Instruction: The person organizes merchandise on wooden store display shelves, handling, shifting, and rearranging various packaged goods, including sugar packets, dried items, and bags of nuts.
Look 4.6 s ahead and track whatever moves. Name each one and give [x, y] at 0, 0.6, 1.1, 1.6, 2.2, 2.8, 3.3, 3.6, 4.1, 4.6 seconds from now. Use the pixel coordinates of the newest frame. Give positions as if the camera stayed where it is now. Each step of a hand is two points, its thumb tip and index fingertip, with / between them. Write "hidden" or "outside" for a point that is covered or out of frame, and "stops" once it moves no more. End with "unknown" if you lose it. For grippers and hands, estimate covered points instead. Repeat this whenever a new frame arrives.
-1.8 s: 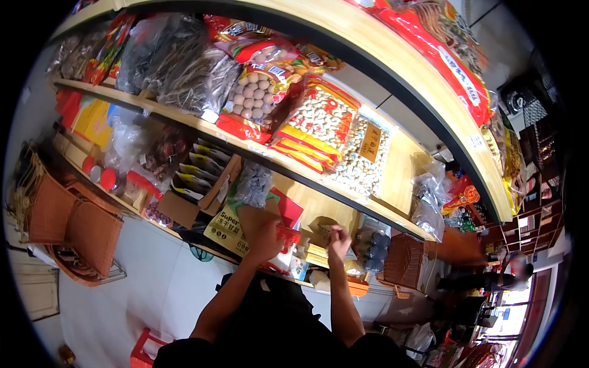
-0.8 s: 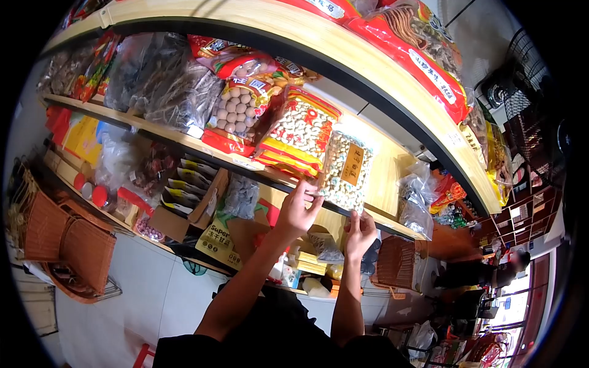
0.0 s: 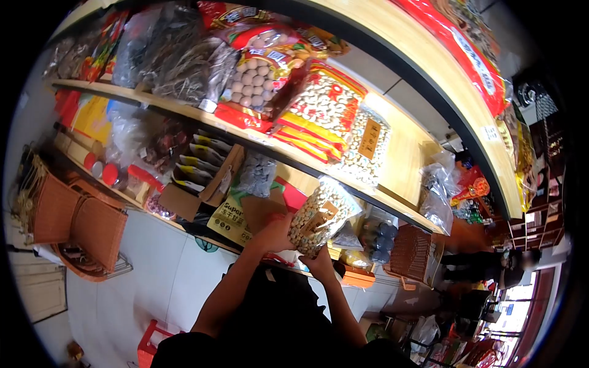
clear bag of lotus seeds with orange label: [321, 216] [243, 219] [235, 218] [236, 220] [236, 220] [236, 220] [236, 220] [236, 220] hidden hidden
clear bag of lotus seeds with orange label: [365, 147] [365, 147] [365, 147] [365, 147] [365, 147] [350, 197] [305, 230] [260, 251] [236, 220] [236, 222]
left hand: [300, 247]/[294, 215] [240, 245]/[229, 225] [238, 244]/[231, 223] [257, 229]/[251, 210] [335, 187]/[332, 161] [320, 214]/[315, 190] [279, 252]/[275, 241] [253, 268]/[242, 265] [225, 236]/[217, 231] [225, 244]/[210, 229]
right hand: [300, 258]/[316, 236] [246, 254]/[252, 235] [263, 255]/[262, 250] [353, 202]/[367, 191] [369, 186]/[378, 179] [334, 237]/[341, 237] [298, 268]/[308, 269] [277, 257]/[283, 259] [250, 236]/[254, 237] [247, 257]/[245, 246]

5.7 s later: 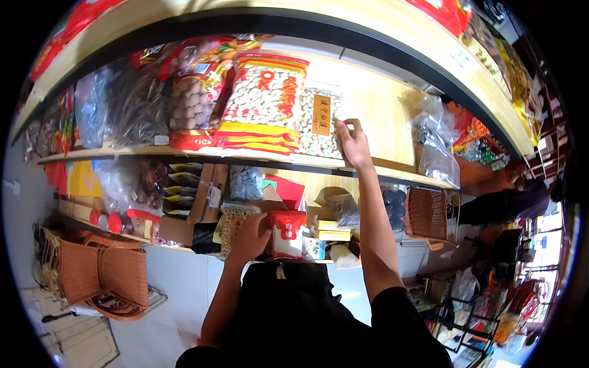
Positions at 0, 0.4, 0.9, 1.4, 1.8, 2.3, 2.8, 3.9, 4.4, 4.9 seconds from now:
clear bag of lotus seeds with orange label: [320, 121] [326, 120] [340, 121] [340, 116] [343, 117] [347, 119] [345, 117] [374, 134] [282, 237] [235, 233]
left hand: [267, 230]/[264, 213] [323, 180]/[325, 152] [334, 151]/[316, 122] [331, 124]/[305, 110] [335, 120]/[313, 121] [336, 122]/[315, 123] [329, 122]/[310, 120] [350, 170]/[334, 134] [270, 257]/[262, 236] [228, 240]/[221, 226]
right hand: [339, 123]/[343, 126] [340, 124]/[346, 126] [355, 131]/[355, 131] [359, 132]/[359, 135] [360, 131]/[358, 133] [360, 132]/[359, 135] [355, 131]/[358, 131] [373, 154]/[386, 131] [290, 249]/[298, 239] [243, 249]/[256, 227]

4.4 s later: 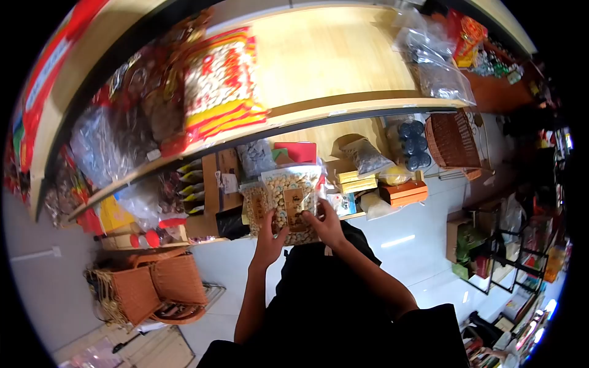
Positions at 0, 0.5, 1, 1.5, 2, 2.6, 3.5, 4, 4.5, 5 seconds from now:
clear bag of lotus seeds with orange label: [293, 203] [261, 207] [256, 205] [258, 205] stops
red and yellow OK cashew bag: [220, 83] [220, 83] [220, 83] [220, 83] [220, 83] [220, 83] [215, 80] [200, 140] [238, 208] [265, 217]
left hand: [286, 226]/[274, 207] [250, 220]/[241, 208] [260, 224]/[247, 209] [259, 226]/[247, 208] [263, 224]/[250, 207] [248, 209]/[233, 191] [212, 121]/[190, 96] [204, 201]/[162, 170] [228, 265]/[185, 246] [227, 290]/[183, 254]
right hand: [305, 214]/[313, 200] [266, 225]/[274, 198] [268, 229]/[263, 206] [277, 220]/[276, 206] [276, 228]/[275, 212] [260, 201]/[255, 189] [215, 126]/[226, 75] [224, 212]/[217, 166] [240, 288]/[264, 231] [256, 272]/[266, 234]

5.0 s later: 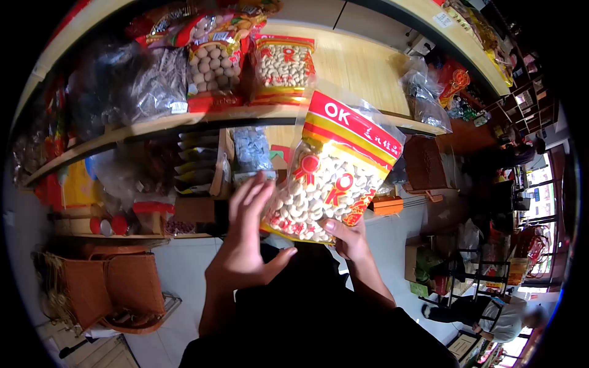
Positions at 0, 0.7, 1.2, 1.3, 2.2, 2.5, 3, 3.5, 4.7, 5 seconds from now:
red and yellow OK cashew bag: [330, 173] [311, 191] [312, 187] [313, 186] [341, 186] [355, 183] [360, 191] [362, 196] [316, 215] [317, 215]
right hand: [324, 223]/[327, 191] [308, 233]/[311, 205] [308, 225]/[312, 201] [309, 221]/[314, 199] [344, 212]/[346, 193] [363, 203]/[363, 189] [378, 206]/[375, 192] [383, 203]/[376, 196] [341, 222]/[335, 216] [343, 220]/[338, 213]

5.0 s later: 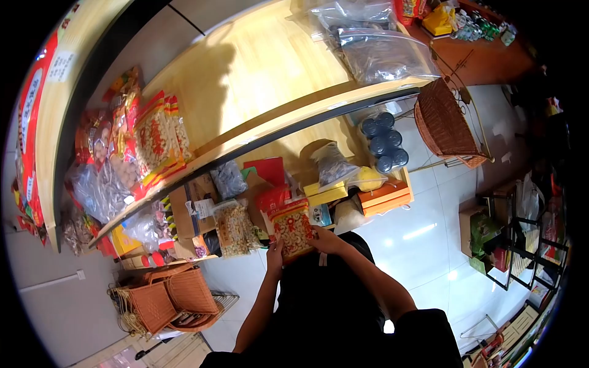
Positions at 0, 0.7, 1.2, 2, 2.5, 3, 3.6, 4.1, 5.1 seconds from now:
red and yellow OK cashew bag: [293, 230] [273, 182] [268, 163] stops
left hand: [279, 239]/[284, 238] [261, 193]/[258, 190] [262, 199]/[262, 190] [282, 216]/[282, 211] [259, 207]/[263, 197] unknown
right hand: [307, 241]/[309, 228] [282, 187]/[285, 179] [276, 198]/[274, 184] [315, 197]/[310, 190] [310, 215]/[307, 210] [303, 219]/[297, 215] [281, 234]/[277, 229] [258, 244]/[256, 240] [259, 241]/[258, 236]

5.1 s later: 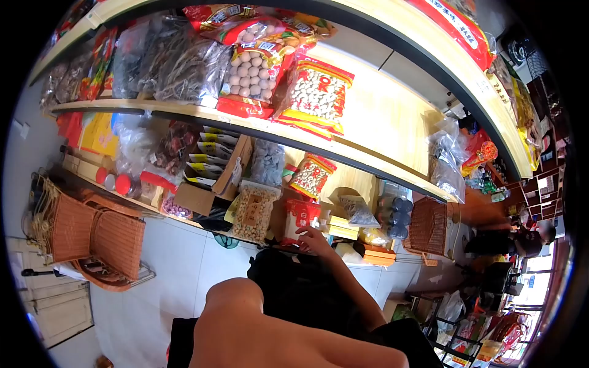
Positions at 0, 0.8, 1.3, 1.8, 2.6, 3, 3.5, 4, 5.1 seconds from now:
red and yellow OK cashew bag: [317, 95] [317, 95] [318, 96] [317, 99] [314, 103] [316, 150] [292, 212] [280, 227] [310, 201]
right hand: [300, 238]/[297, 233] [328, 181]/[327, 175] [350, 118]/[344, 122] [338, 120]/[336, 134] [337, 130]/[331, 127] [337, 193]/[334, 176] [309, 265]/[320, 225] [300, 270]/[306, 238] [318, 215]/[323, 212]

